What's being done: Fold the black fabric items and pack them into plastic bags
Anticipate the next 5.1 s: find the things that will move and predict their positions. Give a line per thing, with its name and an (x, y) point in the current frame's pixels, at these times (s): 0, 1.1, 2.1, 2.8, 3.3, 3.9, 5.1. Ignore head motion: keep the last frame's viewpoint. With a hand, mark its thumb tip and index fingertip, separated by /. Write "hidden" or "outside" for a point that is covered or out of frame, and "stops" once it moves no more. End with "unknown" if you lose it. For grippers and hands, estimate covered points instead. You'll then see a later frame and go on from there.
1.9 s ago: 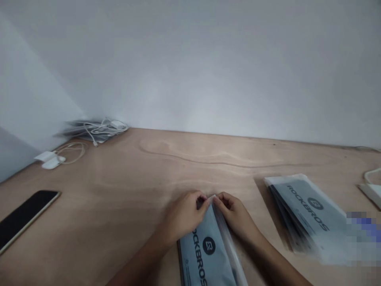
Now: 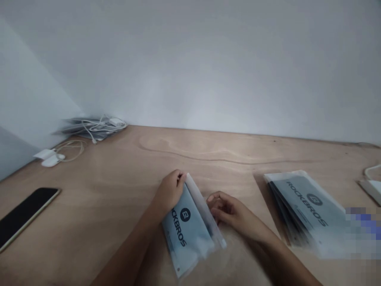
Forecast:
frosted ROCKBROS zip bag: (190, 225) (143, 208) (139, 205) stops
black fabric balaclava: hidden (237, 206) (219, 204) (218, 204) (213, 206) (221, 235) (214, 215)
left hand: (185, 175)/(186, 182) (175, 209)/(177, 190) (198, 208)/(208, 189) (188, 200)/(194, 195) (186, 196)/(188, 194) (188, 245)/(200, 228) (203, 240)/(204, 203)
right hand: (209, 211)/(206, 206) (247, 200)/(251, 202) (233, 214)/(227, 210) (233, 209)/(228, 205) (247, 192)/(245, 191) (260, 225)/(251, 211) (228, 228)/(225, 202)

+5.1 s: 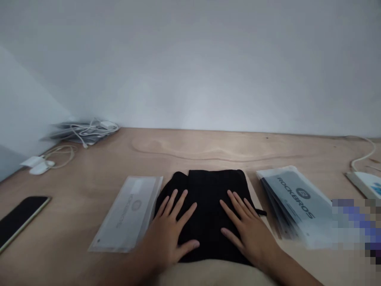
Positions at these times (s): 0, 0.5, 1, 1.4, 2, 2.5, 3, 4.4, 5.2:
frosted ROCKBROS zip bag: (128, 213) (128, 213) (118, 202) (119, 206) (119, 206) (119, 206) (119, 206) hidden hidden
frosted ROCKBROS zip bag: (299, 202) (299, 202) (301, 206) (229, 255) (198, 259) (197, 257) (194, 248) (117, 207) (117, 207)
black fabric balaclava: (207, 214) (208, 205) (208, 190) (208, 190) (208, 190) (208, 190) (208, 190) (208, 190) hidden
black fabric balaclava: hidden hidden hidden hidden hidden hidden hidden (211, 217) (207, 209)
left hand: (197, 240)/(198, 203) (165, 211)/(161, 188) (158, 207)/(157, 185) (192, 224)/(192, 206) (173, 214)/(172, 222) (171, 211)/(170, 216) (169, 224)/(154, 207) (170, 206)/(170, 189) (183, 209)/(189, 192)
right hand: (222, 227)/(218, 201) (246, 208)/(239, 190) (307, 186)/(319, 192) (237, 244)/(234, 232) (210, 229)/(213, 235) (226, 223)/(222, 230) (207, 237)/(213, 236) (222, 203)/(223, 206) (223, 204)/(225, 187)

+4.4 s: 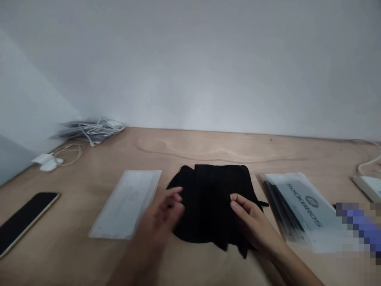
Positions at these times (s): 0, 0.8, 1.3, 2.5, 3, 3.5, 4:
frosted ROCKBROS zip bag: (307, 209) (307, 209) (307, 209) (307, 209) (307, 209) (311, 210) (240, 277)
black fabric balaclava: (219, 216) (214, 209) (213, 198) (220, 212) (217, 208) (214, 197) (214, 197)
left hand: (176, 204)/(176, 188) (189, 208)/(194, 191) (174, 182)/(177, 177) (206, 221)/(206, 195) (199, 222)/(202, 194) (204, 235)/(215, 219) (202, 242)/(203, 226)
right hand: (228, 203)/(228, 206) (227, 205)/(230, 188) (245, 181)/(242, 177) (242, 229)/(233, 205) (241, 230)/(232, 205) (312, 191)/(322, 204) (232, 264)/(227, 248)

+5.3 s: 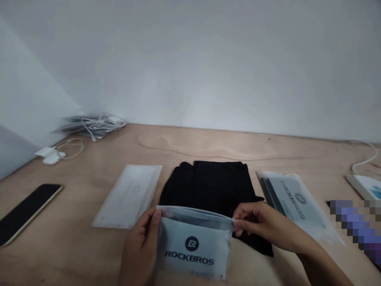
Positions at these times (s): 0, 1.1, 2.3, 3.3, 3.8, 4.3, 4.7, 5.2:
frosted ROCKBROS zip bag: (192, 244) (202, 237) (199, 243) (209, 214) (163, 202) (128, 192) stops
black fabric balaclava: hidden hidden hidden hidden (226, 200) (213, 201) (211, 198) (212, 189)
left hand: (161, 209)/(166, 214) (200, 207)/(206, 194) (203, 221)/(204, 214) (178, 219)/(161, 198) unknown
right hand: (231, 223)/(234, 229) (224, 215)/(223, 222) (226, 210)/(226, 217) (220, 217)/(221, 212) (242, 195)/(244, 193) (227, 195)/(226, 194) (236, 190)/(238, 183) (247, 167)/(247, 164)

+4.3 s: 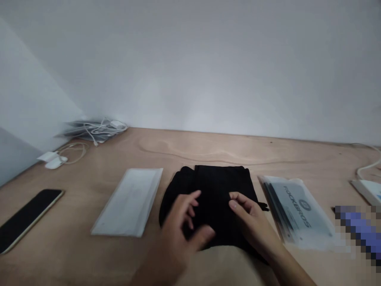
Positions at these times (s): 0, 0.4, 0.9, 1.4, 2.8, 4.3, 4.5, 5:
frosted ROCKBROS zip bag: (301, 211) (301, 211) (301, 211) (301, 211) (301, 211) (221, 266) (202, 256) (214, 262)
black fabric balaclava: (214, 208) (213, 205) (213, 195) (214, 205) (219, 211) (211, 195) stops
left hand: (196, 216)/(193, 192) (184, 206)/(185, 184) (170, 174)/(168, 159) (188, 171)/(187, 170) (211, 204)/(207, 178) (183, 228)/(185, 229) (168, 223)/(169, 224) (179, 222)/(179, 227)
right hand: (229, 201)/(227, 199) (238, 196)/(240, 188) (249, 172)/(249, 169) (241, 166)/(243, 163) (229, 188)/(228, 173) (206, 229)/(208, 238) (229, 226)/(233, 235) (237, 231)/(229, 234)

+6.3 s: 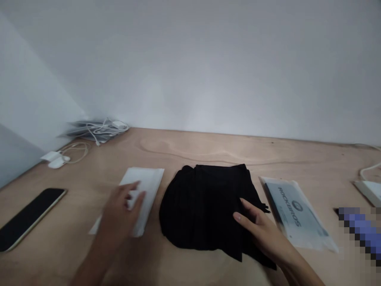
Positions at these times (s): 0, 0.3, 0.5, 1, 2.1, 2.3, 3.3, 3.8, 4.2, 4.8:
frosted ROCKBROS zip bag: (295, 211) (295, 211) (295, 211) (295, 211) (295, 211) (295, 211) (295, 211) (267, 239) (236, 271) (199, 262)
black fabric balaclava: (225, 216) (216, 219) (217, 213) (217, 190) (220, 209) (220, 209) (222, 207) (218, 208) stops
left hand: (147, 194)/(145, 188) (195, 221)/(198, 194) (193, 217)/(194, 193) (172, 175)/(166, 155) (199, 235)/(205, 203) (202, 225)/(205, 192) (211, 221)/(211, 193) (202, 215)/(208, 199) unknown
right hand: (231, 211)/(224, 203) (226, 209)/(224, 206) (240, 202)/(239, 205) (256, 172)/(254, 174) (250, 237)/(239, 217) (249, 226)/(237, 206) (264, 196)/(260, 184) unknown

